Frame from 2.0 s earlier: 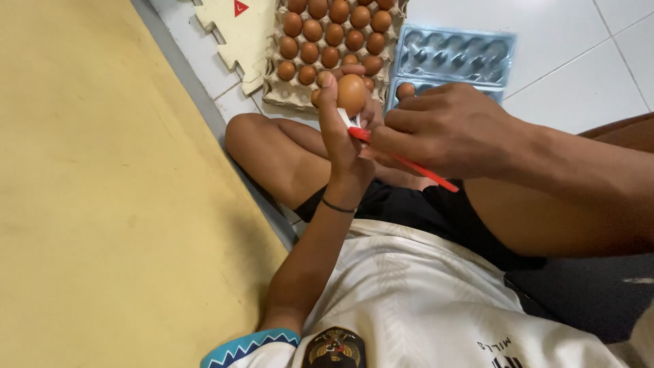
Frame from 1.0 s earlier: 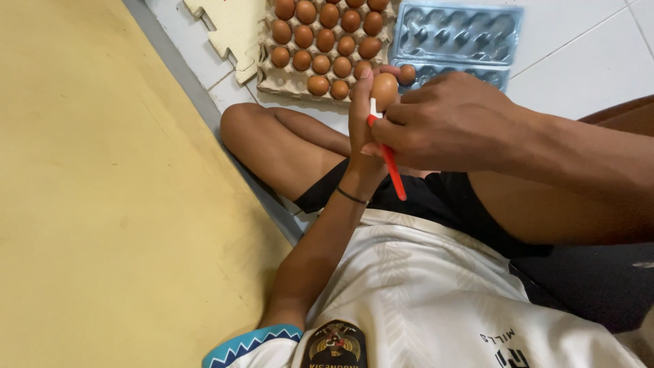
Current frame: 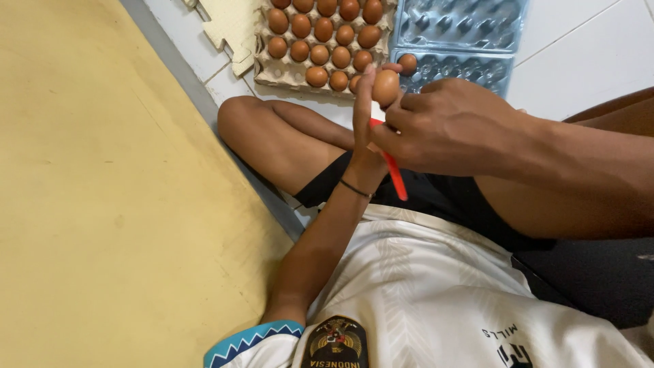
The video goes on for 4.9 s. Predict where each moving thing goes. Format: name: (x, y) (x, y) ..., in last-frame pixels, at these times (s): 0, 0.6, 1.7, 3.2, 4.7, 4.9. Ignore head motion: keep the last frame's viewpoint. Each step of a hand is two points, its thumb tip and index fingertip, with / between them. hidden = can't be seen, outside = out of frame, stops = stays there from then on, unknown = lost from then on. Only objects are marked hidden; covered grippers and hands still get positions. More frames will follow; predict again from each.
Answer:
brown egg: (385, 87) (360, 79) (356, 79) (384, 88) (350, 74) (338, 68)
red toothbrush: (388, 155) (396, 136) (402, 137) (404, 130) (396, 130) (393, 119)
left hand: (367, 73)/(398, 70) (337, 64)/(367, 59) (334, 68)/(360, 57) (365, 74)/(394, 71) (325, 58)/(359, 55) (310, 56)/(346, 47)
right hand: (401, 129)/(402, 131) (406, 123)/(391, 119) (408, 120)/(382, 96) (432, 123)/(405, 117) (392, 122)/(394, 109) (395, 106)/(364, 84)

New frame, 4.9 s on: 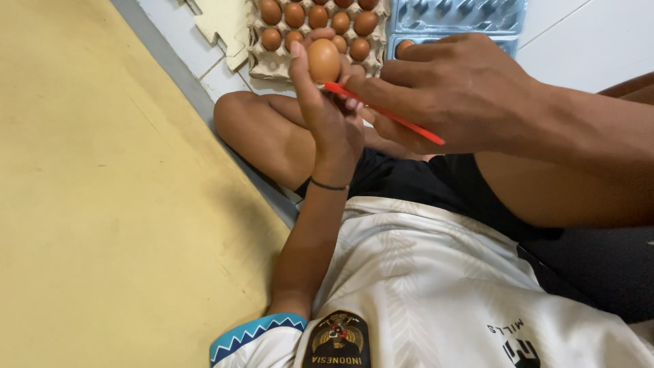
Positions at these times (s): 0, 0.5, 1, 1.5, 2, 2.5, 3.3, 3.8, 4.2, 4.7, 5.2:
brown egg: (323, 60) (318, 69) (312, 63) (311, 64) (327, 61) (389, 63) (344, 55) (354, 60) (344, 58) stops
red toothbrush: (381, 110) (369, 133) (366, 129) (371, 106) (373, 119) (372, 118) (371, 131) (374, 116) (374, 113) (377, 108) (381, 95)
left hand: (294, 50)/(330, 38) (293, 62)/(324, 49) (287, 59)/(319, 45) (279, 60)/(313, 43) (302, 59)/(332, 45) (407, 74)/(386, 47) (320, 41)/(351, 35) (355, 65)/(359, 32) (319, 53)/(353, 42) (354, 73)/(341, 38) (322, 53)/(356, 49)
right hand: (383, 97)/(349, 75) (367, 134)/(348, 107) (365, 128)/(347, 99) (367, 132)/(352, 82) (378, 119)/(351, 85) (400, 111)/(386, 103) (395, 118)/(373, 113) (386, 111)/(373, 108) (384, 108)/(351, 89) (374, 116)/(363, 101) (397, 101)/(360, 79)

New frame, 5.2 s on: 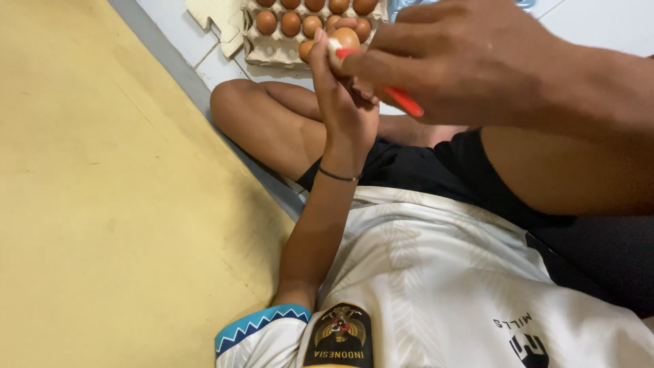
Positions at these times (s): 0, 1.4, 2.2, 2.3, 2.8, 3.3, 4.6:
brown egg: (345, 43) (362, 47) (337, 42) (338, 41) (336, 46) (334, 52) (322, 56)
red toothbrush: (379, 83) (381, 118) (386, 103) (389, 99) (378, 119) (406, 76) (403, 83)
left hand: (317, 39)/(353, 33) (342, 32)/(369, 28) (310, 32)/(349, 17) (307, 34)/(348, 19) (307, 38)/(347, 23) (301, 37)/(338, 18) (286, 38)/(329, 20)
right hand: (396, 89)/(355, 67) (411, 116)/(399, 108) (394, 99)/(360, 84) (391, 94)/(360, 75) (390, 116)/(343, 100) (377, 57)/(384, 48) (371, 68)/(405, 60)

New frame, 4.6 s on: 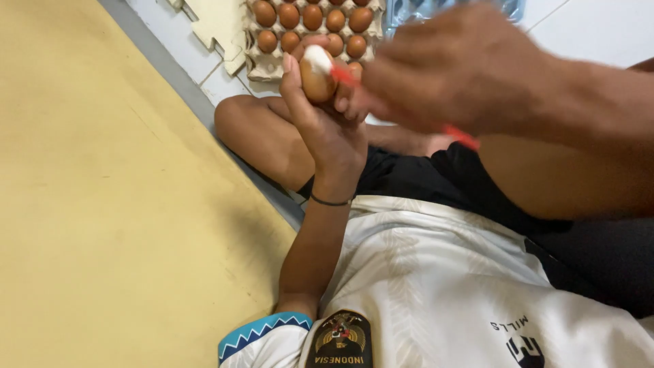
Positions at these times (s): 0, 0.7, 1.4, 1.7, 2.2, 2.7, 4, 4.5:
brown egg: (318, 79) (305, 82) (305, 86) (307, 84) (310, 83) (317, 84) (316, 82) (324, 76)
red toothbrush: (393, 102) (393, 126) (385, 128) (388, 116) (386, 154) (394, 102) (386, 153) (391, 126)
left hand: (285, 63)/(324, 47) (272, 68)/(314, 48) (274, 73)/(311, 58) (275, 70)/(312, 55) (284, 69)/(317, 55) (283, 70)/(325, 79) (287, 67)/(322, 57) (296, 64)/(331, 55)
right hand: (364, 89)/(394, 81) (364, 117)/(393, 109) (359, 126)/(379, 111) (359, 116)/(379, 100) (361, 152)/(389, 140) (362, 94)/(399, 86) (362, 148)/(387, 136) (375, 116)/(394, 105)

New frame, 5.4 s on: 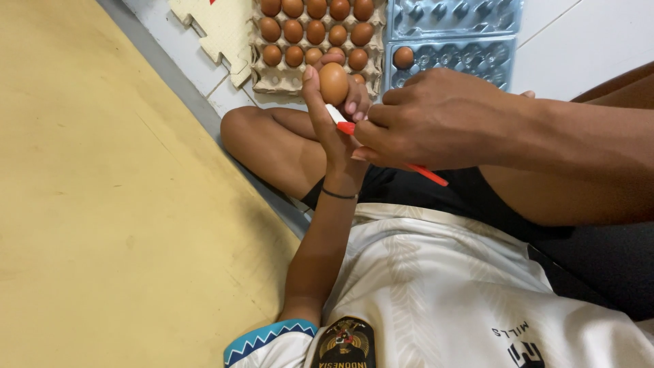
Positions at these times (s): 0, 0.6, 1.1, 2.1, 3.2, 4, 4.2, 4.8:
brown egg: (333, 83) (336, 84) (337, 84) (347, 84) (306, 92) (298, 95) (298, 97) (301, 102)
red toothbrush: (386, 151) (386, 151) (385, 150) (387, 159) (376, 155) (378, 134) (383, 153) (380, 111)
left hand: (309, 71)/(340, 62) (312, 71)/(342, 63) (312, 71)/(342, 64) (326, 71)/(349, 67) (276, 80)/(311, 63) (265, 82)/(298, 66) (265, 86)/(300, 69) (267, 93)/(297, 68)
right hand: (363, 150)/(390, 132) (370, 154)/(389, 134) (371, 152)/(390, 134) (396, 147)/(387, 139) (358, 150)/(378, 140) (364, 115)/(377, 116) (358, 149)/(371, 136) (360, 99)/(371, 93)

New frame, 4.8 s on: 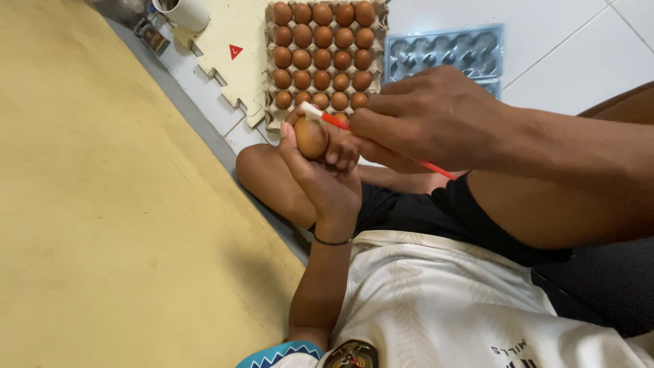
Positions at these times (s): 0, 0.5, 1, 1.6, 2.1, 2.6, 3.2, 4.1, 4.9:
brown egg: (311, 136) (304, 135) (313, 135) (313, 136) (309, 133) (307, 135) (308, 134) (316, 130) (346, 120)
red toothbrush: (379, 143) (380, 186) (381, 146) (380, 192) (382, 167) (382, 155) (379, 141) (379, 181) (380, 169)
left hand: (281, 129)/(307, 107) (281, 126)/(307, 112) (284, 125)/(314, 110) (289, 125)/(316, 114) (282, 125)/(309, 111) (279, 125)/(306, 110) (281, 125)/(306, 109) (294, 121)/(320, 107) (329, 111)/(348, 103)
right hand: (361, 133)/(371, 128) (359, 182)/(378, 171) (357, 135)/(381, 135) (355, 188)/(380, 180) (372, 148)/(380, 149) (364, 144)/(379, 139) (361, 143)/(379, 137) (359, 178)/(378, 169) (367, 170)/(383, 151)

